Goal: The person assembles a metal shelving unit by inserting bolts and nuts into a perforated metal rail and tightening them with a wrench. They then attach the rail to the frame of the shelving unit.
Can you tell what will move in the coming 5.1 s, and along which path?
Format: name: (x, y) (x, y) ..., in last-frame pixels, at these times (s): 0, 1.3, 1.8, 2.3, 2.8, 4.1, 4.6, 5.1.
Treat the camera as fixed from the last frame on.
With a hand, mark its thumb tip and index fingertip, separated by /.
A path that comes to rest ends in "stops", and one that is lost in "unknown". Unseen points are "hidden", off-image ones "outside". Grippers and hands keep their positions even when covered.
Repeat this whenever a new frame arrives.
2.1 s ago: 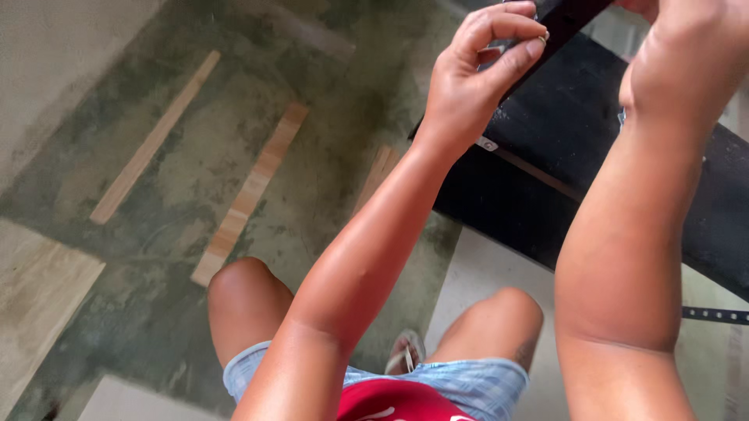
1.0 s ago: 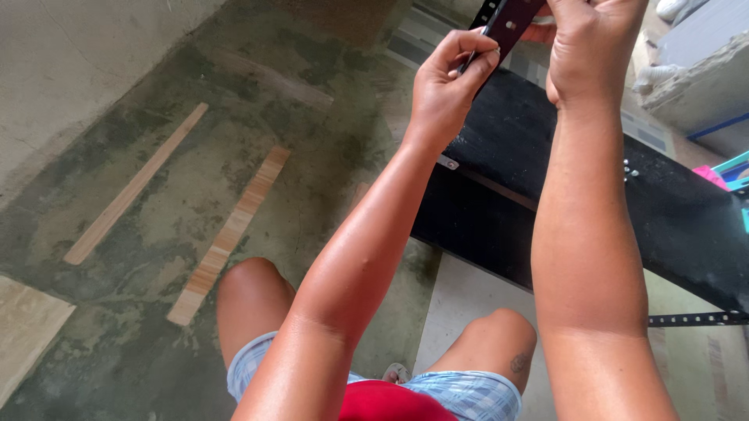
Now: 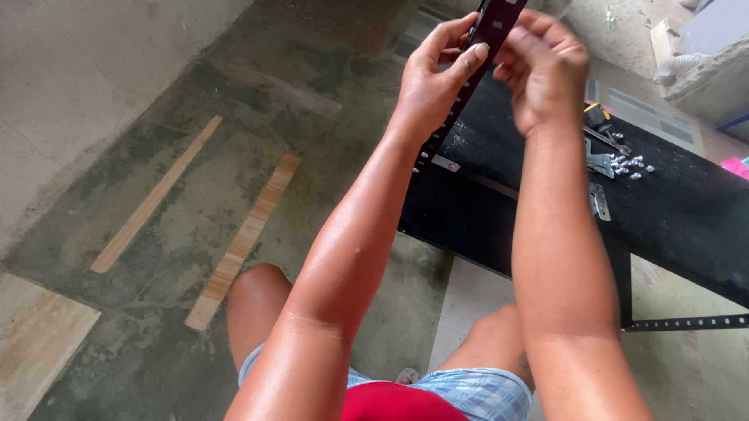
right hand: (519, 26)/(513, 20) (504, 37)/(497, 28) (503, 34)/(494, 26) (503, 28)/(493, 24) (504, 27)/(492, 24) outside/(521, 13) (556, 5)/(519, 18) (559, 5)/(538, 19)

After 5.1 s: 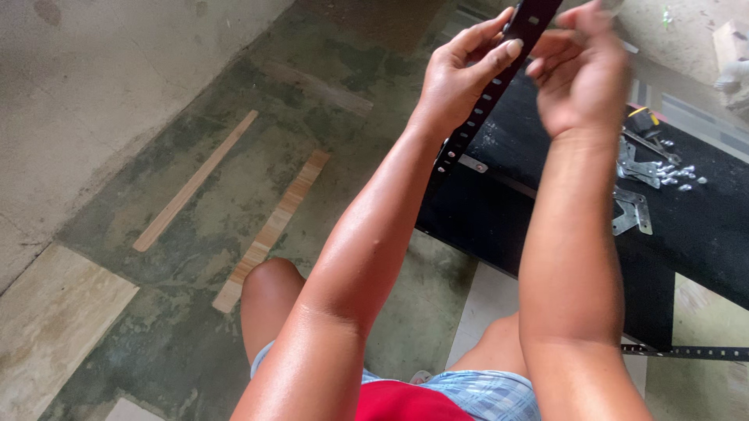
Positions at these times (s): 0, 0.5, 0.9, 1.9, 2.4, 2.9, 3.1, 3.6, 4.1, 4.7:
long black perforated metal rail: (528, 26) (526, 25) (529, 25) (524, 28) (521, 32) (504, 59) stops
left hand: (513, 48)/(507, 9) (513, 49)/(507, 13) (514, 48)/(508, 14) (512, 48)/(508, 11) (508, 50)/(503, 15) (504, 52)/(504, 24) (470, 113)/(465, 71) (455, 146)/(459, 108) (464, 127)/(460, 103) (478, 104)/(469, 92)
right hand: (600, 5)/(577, 19) (531, 15)/(519, 22) (527, 15)/(522, 29) (532, 23)/(525, 38) (528, 21)/(523, 41) (542, 36)/(526, 34) (528, 25)/(513, 42) (529, 32)/(513, 37) stops

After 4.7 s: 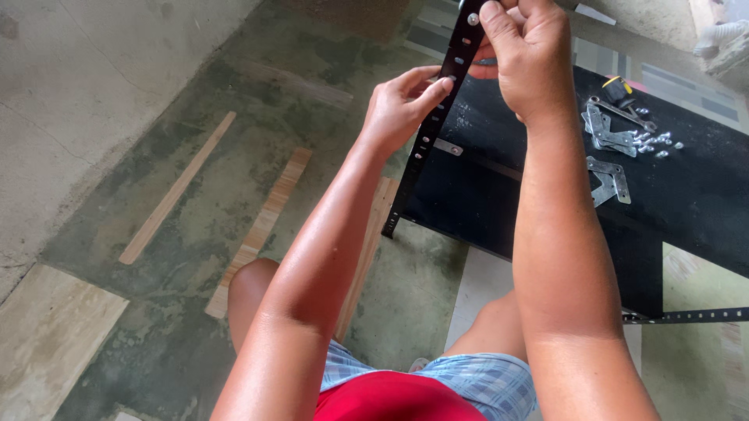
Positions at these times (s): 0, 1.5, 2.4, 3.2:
long black perforated metal rail: (467, 35) outside outside outside
left hand: (449, 84)/(441, 74) outside/(462, 28) outside outside
right hand: (488, 3)/(479, 8) (490, 12)/(490, 24) (488, 18)/(484, 33) outside

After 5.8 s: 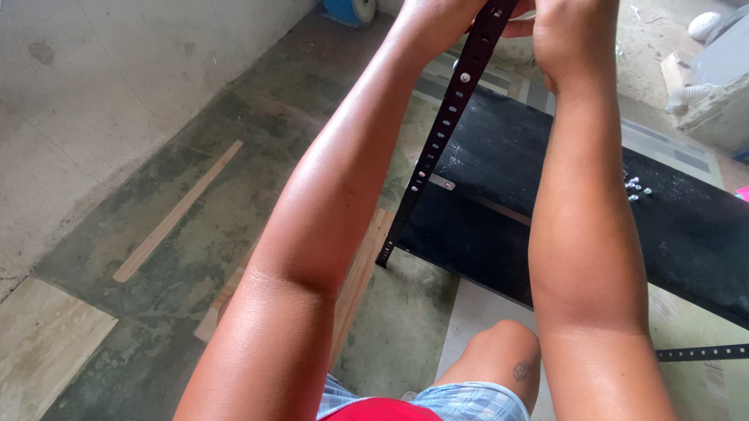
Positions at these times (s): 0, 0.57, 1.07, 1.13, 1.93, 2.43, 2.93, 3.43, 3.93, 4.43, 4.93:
long black perforated metal rail: (480, 42) (495, 17) outside outside outside outside outside outside outside hidden hidden
left hand: outside/(494, 1) outside outside outside outside outside outside outside outside outside unknown

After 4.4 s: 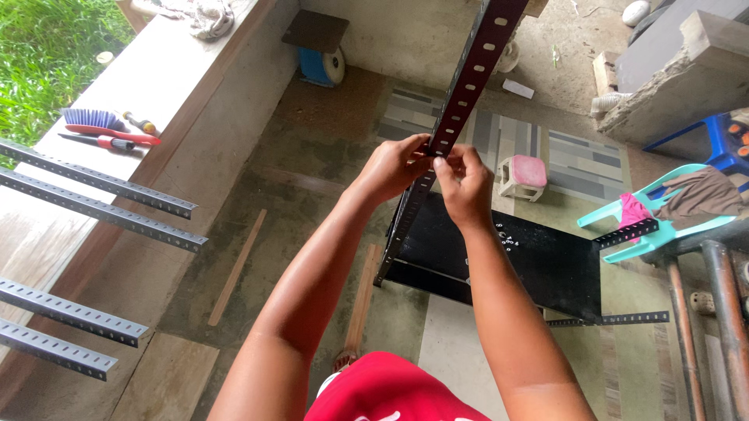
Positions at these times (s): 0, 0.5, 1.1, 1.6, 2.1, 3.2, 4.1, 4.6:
long black perforated metal rail: (468, 77) (476, 70) (495, 41) (493, 51) (482, 74) (461, 152) (442, 169) (440, 170)
left hand: (434, 162)/(434, 137) (445, 146)/(442, 120) (447, 146)/(448, 116) (450, 139)/(449, 112) (451, 139)/(451, 109) (386, 251)/(384, 249) (390, 252)/(389, 248) (389, 252)/(390, 248)
right hand: (439, 158)/(441, 154) (438, 152)/(442, 152) (455, 132)/(458, 132) (460, 131)/(462, 130) (459, 131)/(461, 129) (401, 239)/(398, 242) (394, 243)/(393, 244) (392, 239)/(391, 243)

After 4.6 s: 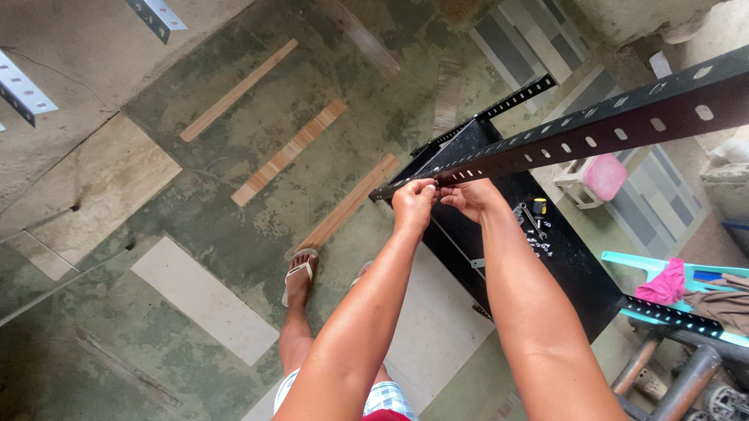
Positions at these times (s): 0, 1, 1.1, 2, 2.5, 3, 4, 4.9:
long black perforated metal rail: (573, 136) (578, 135) (578, 134) (577, 143) (576, 141) (576, 142) (576, 150) (578, 154)
left hand: (430, 186)/(433, 181) (433, 183)/(430, 185) (434, 183)/(430, 185) (434, 186)/(432, 188) (431, 185)/(430, 189) (431, 184)/(433, 188) (426, 182)/(427, 195) (413, 189)/(421, 202)
right hand: (445, 174)/(439, 178) (443, 174)/(439, 177) (444, 173)/(440, 176) (446, 176)/(441, 181) (445, 176)/(440, 180) (467, 171)/(458, 173) (438, 185)/(440, 185) (437, 184)/(439, 186)

